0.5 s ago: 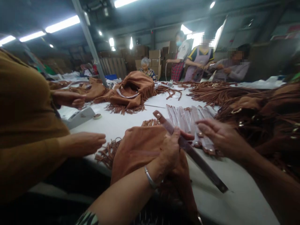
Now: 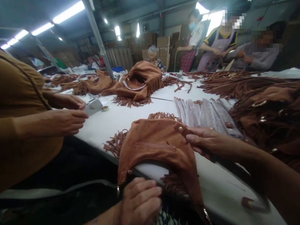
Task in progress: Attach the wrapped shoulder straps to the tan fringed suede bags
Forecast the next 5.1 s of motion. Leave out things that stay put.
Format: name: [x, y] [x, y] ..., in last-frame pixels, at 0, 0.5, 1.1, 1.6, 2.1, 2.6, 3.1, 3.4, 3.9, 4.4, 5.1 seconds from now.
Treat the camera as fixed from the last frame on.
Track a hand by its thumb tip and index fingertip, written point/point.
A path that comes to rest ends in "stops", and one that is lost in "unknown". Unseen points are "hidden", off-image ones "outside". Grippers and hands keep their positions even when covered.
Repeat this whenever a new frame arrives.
tan fringed suede bag: [157, 145] [152, 140] [160, 137] [183, 138] [175, 130] [174, 129] [177, 132] [174, 132] [179, 135] stops
plastic-wrapped shoulder strap: [232, 169] [236, 174] [240, 179] [241, 198] [226, 184] [214, 168] [257, 194] [254, 199] [241, 195] [233, 194] [214, 198]
left hand: [154, 201]/[161, 195] [127, 175]/[119, 159] [142, 153]/[145, 144] [201, 162]/[181, 145] [201, 158]/[184, 144] [193, 150]/[188, 143] [189, 154]/[186, 150] [186, 155]/[184, 149] [183, 156]/[183, 152] [182, 155]/[183, 151] [183, 155]/[180, 154]

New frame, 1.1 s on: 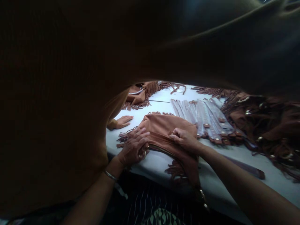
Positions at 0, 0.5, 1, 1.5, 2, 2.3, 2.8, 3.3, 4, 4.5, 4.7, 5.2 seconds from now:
tan fringed suede bag: [162, 134] [182, 133] [175, 127] [174, 126] [177, 129] [174, 129] [179, 131] stops
plastic-wrapped shoulder strap: [232, 162] [233, 175] [221, 166] [210, 154] [243, 168] [242, 172] [232, 171] [226, 171] [212, 179] [226, 175] [224, 179] [215, 176]
left hand: [147, 150]/[149, 141] [200, 151]/[181, 139] [199, 148]/[184, 139] [192, 142]/[187, 137] [189, 146]/[186, 143] [186, 147]/[184, 143] [184, 150]/[183, 146] [183, 148]/[184, 145] [183, 149]/[181, 148] [186, 154]/[181, 152] [186, 157]/[182, 154] [184, 153]/[181, 152]
right hand: [170, 134]/[175, 138] [208, 137]/[207, 144] [198, 135]/[199, 141] [191, 135]/[196, 139] [203, 142]/[205, 154] [194, 150]/[201, 158] [190, 151]/[196, 158] [188, 151]/[193, 159] [188, 148]/[190, 155] [191, 151]/[194, 157] [191, 152]/[195, 158] [189, 150]/[193, 157]

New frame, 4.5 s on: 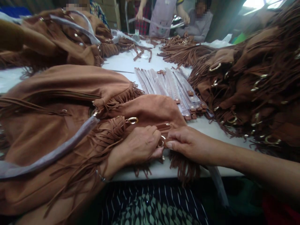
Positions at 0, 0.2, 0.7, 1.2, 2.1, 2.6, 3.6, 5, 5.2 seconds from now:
tan fringed suede bag: [154, 116] [153, 116] [153, 116] [154, 116] [154, 114] [167, 127] [156, 127] stops
plastic-wrapped shoulder strap: [213, 172] [209, 176] [201, 175] [204, 178] [202, 138] [242, 136] [198, 152] [269, 151] [248, 169]
left hand: [161, 147]/[155, 143] [162, 149]/[156, 145] [159, 145]/[155, 143] [159, 155]/[161, 149] [174, 155]/[167, 140] [163, 122]/[162, 116] [166, 128]/[175, 153] [212, 168]/[212, 180] [213, 159]/[222, 164]
right hand: [168, 143]/[172, 151] [167, 144]/[173, 150] [166, 143]/[171, 151] [166, 150]/[169, 152] [180, 127]/[168, 122] [201, 124]/[195, 125] unknown

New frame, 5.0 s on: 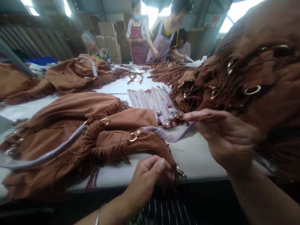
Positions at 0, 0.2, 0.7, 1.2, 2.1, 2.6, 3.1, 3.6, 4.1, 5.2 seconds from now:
tan fringed suede bag: [131, 130] [131, 130] [131, 130] [131, 130] [131, 130] [126, 134] [133, 129] [132, 127] stops
plastic-wrapped shoulder strap: [176, 136] [178, 153] [186, 144] [175, 145] [168, 147] [165, 141] [166, 129] [167, 140] [162, 138] [157, 136]
left hand: [165, 160]/[170, 172] [171, 154]/[181, 159] [194, 153]/[198, 157] [195, 173]/[195, 173] [156, 174]/[154, 178] [129, 161]/[127, 155] [138, 152]/[132, 144] [133, 154]/[128, 131] [130, 152]/[130, 138] [132, 145]/[132, 143]
right hand: [198, 126]/[197, 117] [205, 161]/[202, 158] [226, 215]/[200, 201] [183, 197]/[184, 194] [163, 184]/[168, 191] [172, 190]/[165, 193] [176, 153]/[174, 156] [132, 142]/[137, 147] [132, 136]/[138, 139] [135, 139]/[141, 142]

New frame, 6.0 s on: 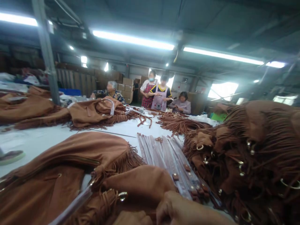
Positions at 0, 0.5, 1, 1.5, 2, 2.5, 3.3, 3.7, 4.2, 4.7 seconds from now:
tan fringed suede bag: [141, 196] [141, 194] [141, 195] [141, 197] [141, 196] [144, 218] [148, 222] [148, 222] outside [146, 212]
plastic-wrapped shoulder strap: outside [207, 213] [205, 219] outside outside outside outside outside outside outside

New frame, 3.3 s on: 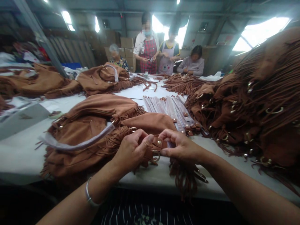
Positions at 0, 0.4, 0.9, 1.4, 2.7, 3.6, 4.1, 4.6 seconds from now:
tan fringed suede bag: [152, 129] [152, 129] [155, 137] [153, 133] [151, 131] [149, 133] [148, 134] [150, 130]
plastic-wrapped shoulder strap: [170, 145] [163, 149] [169, 166] [165, 163] [181, 177] [177, 181] [180, 175] [187, 160]
left hand: [152, 135]/[149, 143] [158, 144]/[158, 145] [155, 164]/[156, 150] [154, 155]/[152, 151] [152, 152]/[152, 149] [153, 160]/[150, 157] [153, 169]/[152, 163] [157, 158]/[154, 152]
right hand: [160, 152]/[160, 143] [161, 148]/[163, 156] [164, 172]/[172, 180] [159, 165]/[168, 173] [158, 157]/[159, 164] [159, 156]/[163, 166] [158, 159]/[161, 164] [159, 149]/[164, 152]

